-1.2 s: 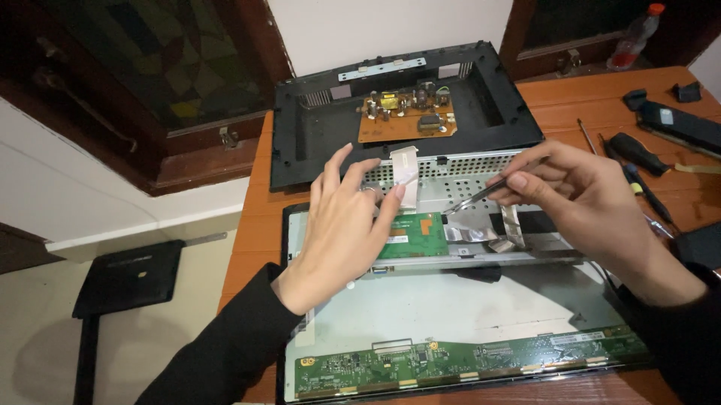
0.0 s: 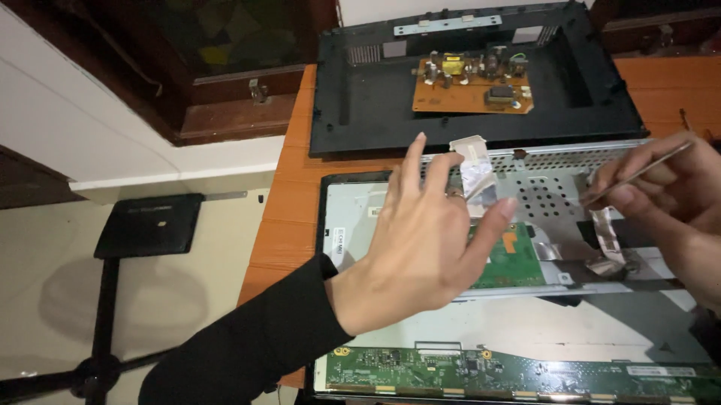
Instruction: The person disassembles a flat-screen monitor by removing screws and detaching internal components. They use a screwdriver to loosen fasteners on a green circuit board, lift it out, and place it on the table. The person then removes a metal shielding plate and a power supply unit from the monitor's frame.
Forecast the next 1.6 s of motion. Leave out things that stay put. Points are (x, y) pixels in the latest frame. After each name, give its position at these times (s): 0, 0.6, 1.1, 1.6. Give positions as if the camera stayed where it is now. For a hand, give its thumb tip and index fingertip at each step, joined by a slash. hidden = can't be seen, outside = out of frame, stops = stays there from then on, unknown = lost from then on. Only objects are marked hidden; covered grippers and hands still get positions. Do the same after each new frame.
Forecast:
metal tweezers: (634, 175) (632, 180) (629, 178) (607, 185)
left hand: (507, 207)/(448, 273) (499, 206)/(445, 276) (503, 210)/(446, 260) (507, 212)/(449, 248)
right hand: (613, 189)/(623, 176) (597, 188)/(603, 197) (615, 181)/(624, 171) (610, 187)/(612, 176)

